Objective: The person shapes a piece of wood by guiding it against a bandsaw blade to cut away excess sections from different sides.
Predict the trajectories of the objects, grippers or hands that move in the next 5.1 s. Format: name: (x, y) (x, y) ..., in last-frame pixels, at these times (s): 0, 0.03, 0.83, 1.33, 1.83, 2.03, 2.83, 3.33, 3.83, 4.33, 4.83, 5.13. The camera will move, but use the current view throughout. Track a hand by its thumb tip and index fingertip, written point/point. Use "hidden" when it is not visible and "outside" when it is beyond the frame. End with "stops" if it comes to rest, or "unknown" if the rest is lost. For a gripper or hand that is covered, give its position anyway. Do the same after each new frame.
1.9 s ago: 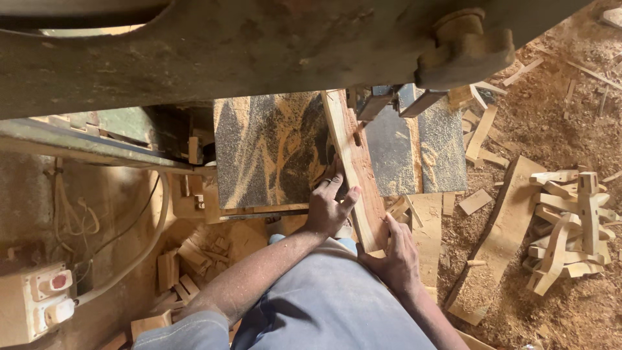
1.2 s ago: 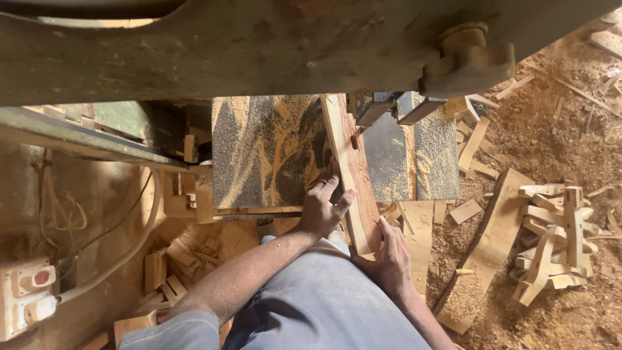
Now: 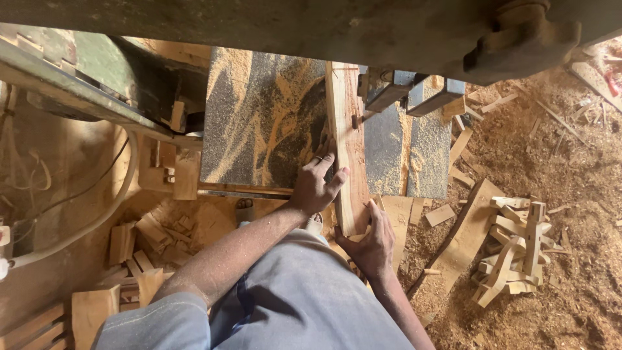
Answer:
shaped wooden piece with slots: (349, 148) (348, 148) (348, 150) (352, 146) (351, 136) (350, 135) (350, 134) (352, 131) (352, 117) (350, 122) (351, 122) (347, 113)
left hand: (345, 170)/(337, 157) (345, 170)/(337, 157) (347, 172)/(337, 160) (349, 167)/(339, 153) (347, 158)/(339, 147) (348, 156)/(338, 141) (345, 146)/(339, 141) (348, 141)/(339, 134) (346, 163)/(341, 138) (348, 163)/(339, 137) (348, 159)/(341, 132) (340, 159)/(335, 135)
right hand: (336, 232)/(371, 201) (337, 232)/(371, 201) (340, 233)/(376, 202) (341, 227)/(374, 197) (342, 221)/(375, 188) (343, 217)/(373, 185) (343, 212)/(373, 178) (344, 207)/(376, 171) (343, 200)/(377, 167) (345, 201)/(377, 168) (342, 191)/(377, 162) (344, 199)/(368, 172)

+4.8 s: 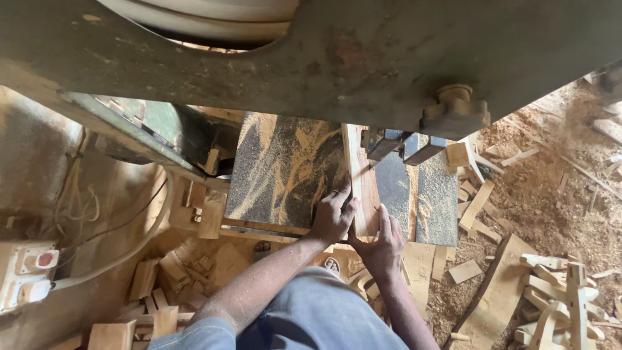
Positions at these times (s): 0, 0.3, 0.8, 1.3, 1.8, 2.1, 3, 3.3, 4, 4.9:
shaped wooden piece with slots: (359, 167) (355, 159) (356, 160) (359, 158) (360, 152) (359, 149) (362, 146) (362, 148) (366, 142) (346, 163)
left hand: (355, 199)/(350, 176) (348, 199)/(345, 178) (351, 195)/(347, 175) (352, 191)/(348, 172) (350, 181)/(348, 163) (350, 175)/(347, 156) (351, 161)/(351, 143) (350, 157)/(351, 141) (351, 147)/(354, 129) (318, 184)/(320, 166)
right hand: (351, 231)/(383, 204) (352, 238)/(375, 213) (358, 234)/(371, 215) (356, 226)/(370, 205) (353, 218)/(366, 199) (350, 213)/(366, 196) (347, 197)/(359, 198) (347, 193)/(357, 198) (353, 186)/(352, 190) (327, 234)/(324, 234)

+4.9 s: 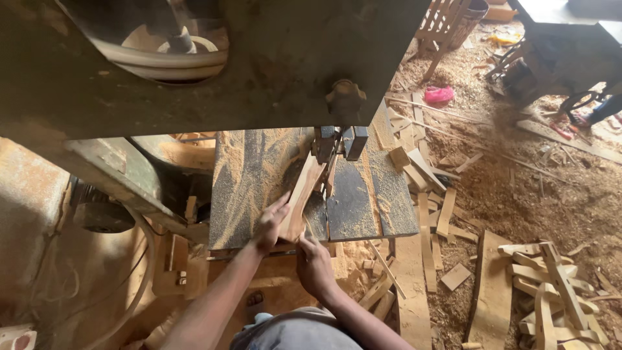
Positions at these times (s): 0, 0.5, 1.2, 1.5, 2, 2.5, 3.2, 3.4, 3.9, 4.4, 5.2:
shaped wooden piece with slots: (306, 185) (303, 192) (305, 196) (305, 218) (311, 241) (336, 290) (354, 270) (354, 264) (356, 261) (354, 256) (352, 250)
curved wood offcut: hidden hidden (432, 170) (468, 227) hidden hidden hidden hidden hidden hidden hidden
left hand: (286, 207)/(287, 195) (303, 225)/(283, 198) (308, 231)/(285, 204) (326, 271)/(299, 252) (311, 272)/(329, 268) (337, 299)/(341, 300) (350, 277)/(330, 262) (350, 272)/(330, 259) (353, 268)/(332, 257) (350, 264)/(331, 253) (349, 256)/(330, 246)
right hand: (303, 248)/(301, 250) (369, 144)/(361, 149) (461, 167)/(460, 163) (448, 262)/(449, 259) (340, 336)/(342, 285) outside/(374, 342) (378, 343)/(385, 317) (379, 335)/(387, 312) (384, 331)/(392, 308) (380, 328)/(389, 304) (376, 319)/(385, 295)

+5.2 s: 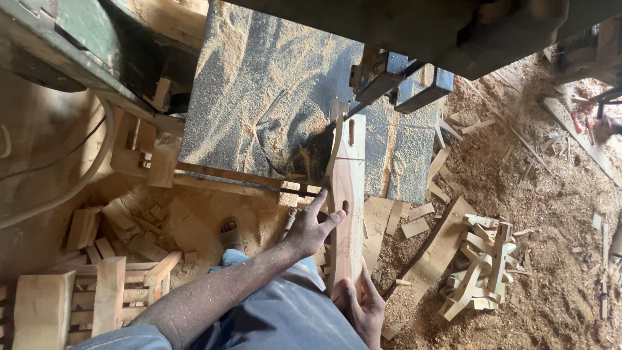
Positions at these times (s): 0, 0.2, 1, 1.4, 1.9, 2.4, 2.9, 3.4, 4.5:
shaped wooden piece with slots: (347, 204) (349, 200) (351, 188) (352, 187) (352, 184) (353, 178) (355, 173) (356, 167) (349, 156)
left hand: (343, 214)/(323, 190) (345, 223)/(324, 196) (351, 224)/(333, 186) (354, 221)/(335, 183) (354, 217)/(335, 181) (354, 228)/(337, 187) (357, 221)/(339, 181) (357, 209)/(339, 171) (342, 210)/(331, 179)
right hand: (347, 282)/(363, 259) (350, 276)/(365, 254) (357, 261)/(370, 239) (361, 257)/(374, 235) (361, 252)/(373, 230) (359, 248)/(371, 223) (360, 242)/(373, 218) (360, 232)/(372, 208) (348, 217)/(362, 194)

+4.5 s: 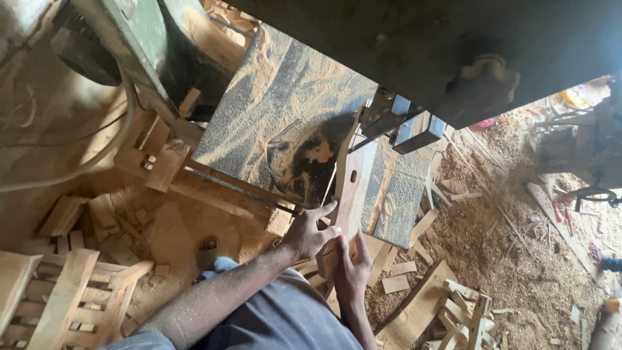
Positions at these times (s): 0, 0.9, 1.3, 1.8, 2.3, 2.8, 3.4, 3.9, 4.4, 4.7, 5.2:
shaped wooden piece with slots: (352, 182) (351, 178) (351, 177) (353, 180) (352, 175) (352, 170) (350, 162) (353, 162) (353, 159) stops
left hand: (336, 230)/(331, 201) (329, 223)/(329, 196) (331, 218)/(327, 194) (330, 221)/(326, 199) (331, 214)/(323, 201) (329, 218)/(323, 206) (319, 231)/(318, 196) (322, 227)/(323, 193) (324, 220)/(325, 188) (326, 214)/(327, 182) (321, 214)/(325, 182)
right hand: (341, 237)/(357, 220) (304, 261)/(339, 237) (307, 254)/(343, 230) (305, 258)/(334, 256) (308, 250)/(334, 248) (306, 243)/(336, 244) (315, 229)/(337, 232) (319, 225)/(341, 226) (321, 219)/(343, 223) (323, 214)/(345, 217) (318, 217)/(340, 218)

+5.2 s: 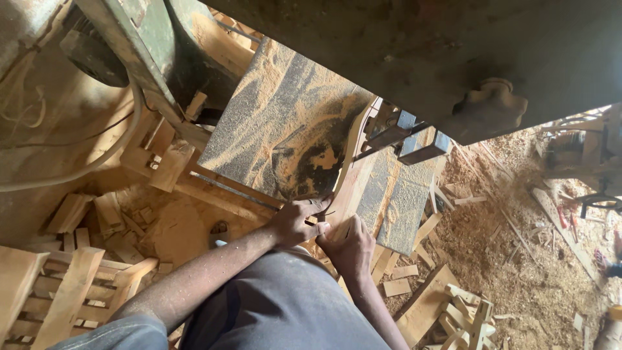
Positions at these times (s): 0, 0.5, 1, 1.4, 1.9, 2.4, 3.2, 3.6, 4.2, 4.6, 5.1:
shaped wooden piece with slots: (358, 166) (358, 165) (356, 163) (359, 162) (357, 158) (357, 156) (355, 148) (355, 142) (356, 137) stops
left hand: (326, 226)/(329, 194) (324, 220)/(328, 190) (325, 220)/(328, 190) (323, 216)/(326, 187) (328, 209)/(328, 182) (328, 205)/(327, 182) (334, 215)/(326, 183) (336, 211)/(327, 178) (337, 196)/(330, 172) (346, 113)/(334, 124) (356, 112)/(339, 114)
right hand: (322, 228)/(344, 230) (320, 228)/(344, 224) (320, 225)/(342, 224) (320, 225)/(341, 222) (324, 211)/(345, 213) (323, 212)/(346, 207) (330, 209)/(350, 201) (334, 204)/(351, 197) (338, 198)/(355, 192) (335, 191)/(356, 189) (339, 188)/(357, 184)

